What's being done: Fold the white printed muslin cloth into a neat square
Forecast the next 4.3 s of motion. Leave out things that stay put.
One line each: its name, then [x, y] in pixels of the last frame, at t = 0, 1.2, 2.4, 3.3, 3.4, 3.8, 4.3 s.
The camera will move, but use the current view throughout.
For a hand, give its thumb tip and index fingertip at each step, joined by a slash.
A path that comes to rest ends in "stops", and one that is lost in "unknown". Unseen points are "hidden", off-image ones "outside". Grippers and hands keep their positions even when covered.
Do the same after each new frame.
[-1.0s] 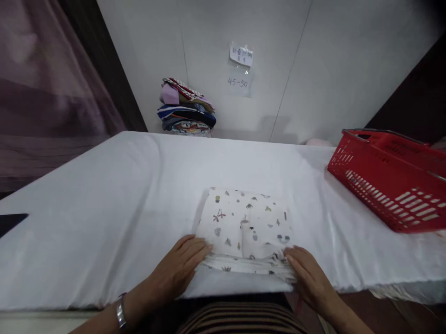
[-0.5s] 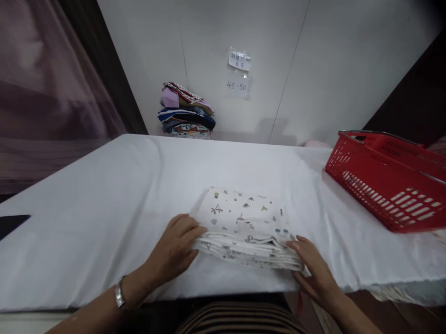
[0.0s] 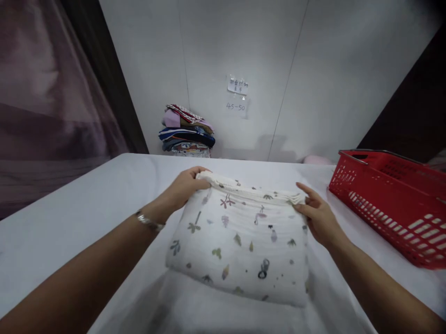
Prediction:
white printed muslin cloth: [240, 241] [239, 229] [241, 241] [242, 236] [242, 238] [231, 232] [226, 231]
left hand: [210, 185]/[212, 176] [210, 214]/[205, 211] [233, 213]/[229, 200] [209, 218]/[202, 213] [207, 233]/[200, 230] [203, 200]/[202, 193] [201, 208]/[192, 199]
right hand: [295, 203]/[297, 183] [270, 228]/[277, 213] [246, 222]/[252, 204] [260, 211]/[261, 203] [258, 212]/[260, 201] [257, 224]/[262, 220] [253, 235]/[258, 237]

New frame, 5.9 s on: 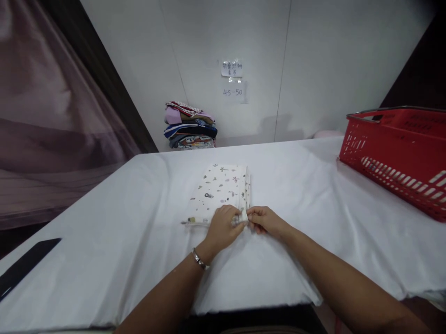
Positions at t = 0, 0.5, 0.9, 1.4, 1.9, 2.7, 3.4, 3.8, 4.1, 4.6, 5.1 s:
left hand: [245, 222]/[241, 218] [246, 208]/[239, 214] [237, 207]/[235, 212] [239, 207]/[235, 213] [239, 207]/[236, 212] [242, 208]/[238, 212] [238, 206]/[237, 212] stops
right hand: [248, 217]/[246, 217] [246, 223]/[243, 227] [247, 224]/[244, 225] [246, 222]/[245, 221] [244, 226]/[244, 222] [247, 215]/[249, 222] [243, 205]/[245, 208] stops

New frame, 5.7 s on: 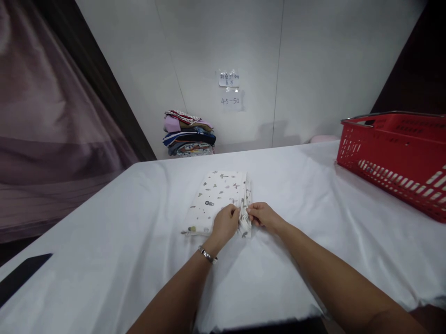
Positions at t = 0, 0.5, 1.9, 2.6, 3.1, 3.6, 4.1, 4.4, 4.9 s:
right hand: [246, 210]/[251, 217] [246, 210]/[250, 216] [253, 211]/[245, 210] [246, 214]/[250, 216] [246, 214]/[249, 216] [246, 215]/[249, 216] [248, 215]/[247, 215] [251, 216]/[245, 214] [250, 210]/[252, 213]

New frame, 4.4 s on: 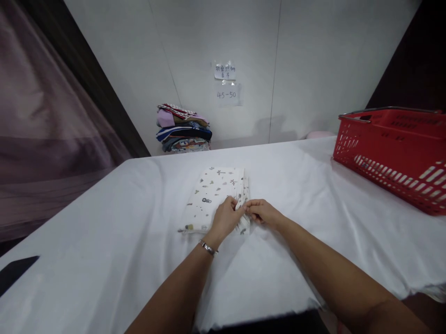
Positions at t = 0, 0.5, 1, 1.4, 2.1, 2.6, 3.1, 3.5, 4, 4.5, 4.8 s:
right hand: [249, 213]/[243, 211] [248, 207]/[250, 209] [245, 208]/[248, 210] [245, 208]/[246, 210] [251, 204]/[250, 206] [246, 208]/[249, 209] [246, 208]/[248, 208] [247, 208]/[248, 209] [249, 208]/[246, 207] [251, 205]/[250, 207] [247, 208]/[251, 211]

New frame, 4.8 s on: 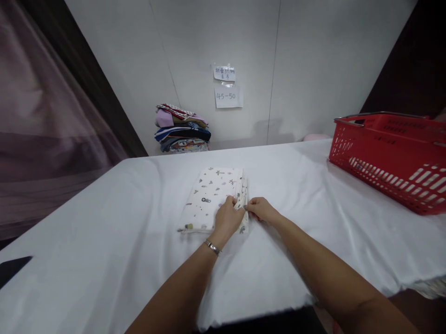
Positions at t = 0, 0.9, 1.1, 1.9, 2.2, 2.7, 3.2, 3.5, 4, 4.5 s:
right hand: [245, 208]/[249, 210] [244, 206]/[247, 205] [243, 205]/[246, 204] [245, 209]/[245, 210] [246, 210]/[245, 209] [251, 212]/[243, 211] [248, 198]/[247, 194] [242, 184]/[240, 183] [231, 168]/[237, 171] [228, 169]/[230, 167]

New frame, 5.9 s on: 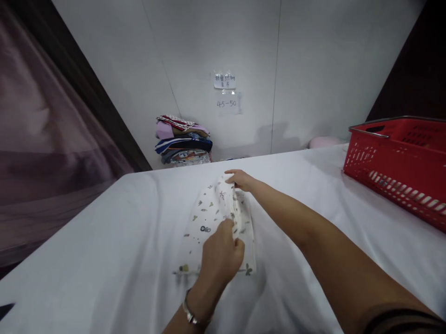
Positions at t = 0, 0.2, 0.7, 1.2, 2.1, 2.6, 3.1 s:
white printed muslin cloth: [220, 226] [225, 225] [181, 233] [185, 240] [182, 243] [180, 248] [187, 247]
left hand: [234, 241]/[233, 228] [210, 236]/[210, 226] [126, 224]/[124, 215] [106, 225]/[109, 219] [95, 238]/[101, 232] [113, 249]/[120, 244] [143, 210]/[142, 216]
right hand: [225, 183]/[223, 173] [208, 176]/[205, 167] unknown

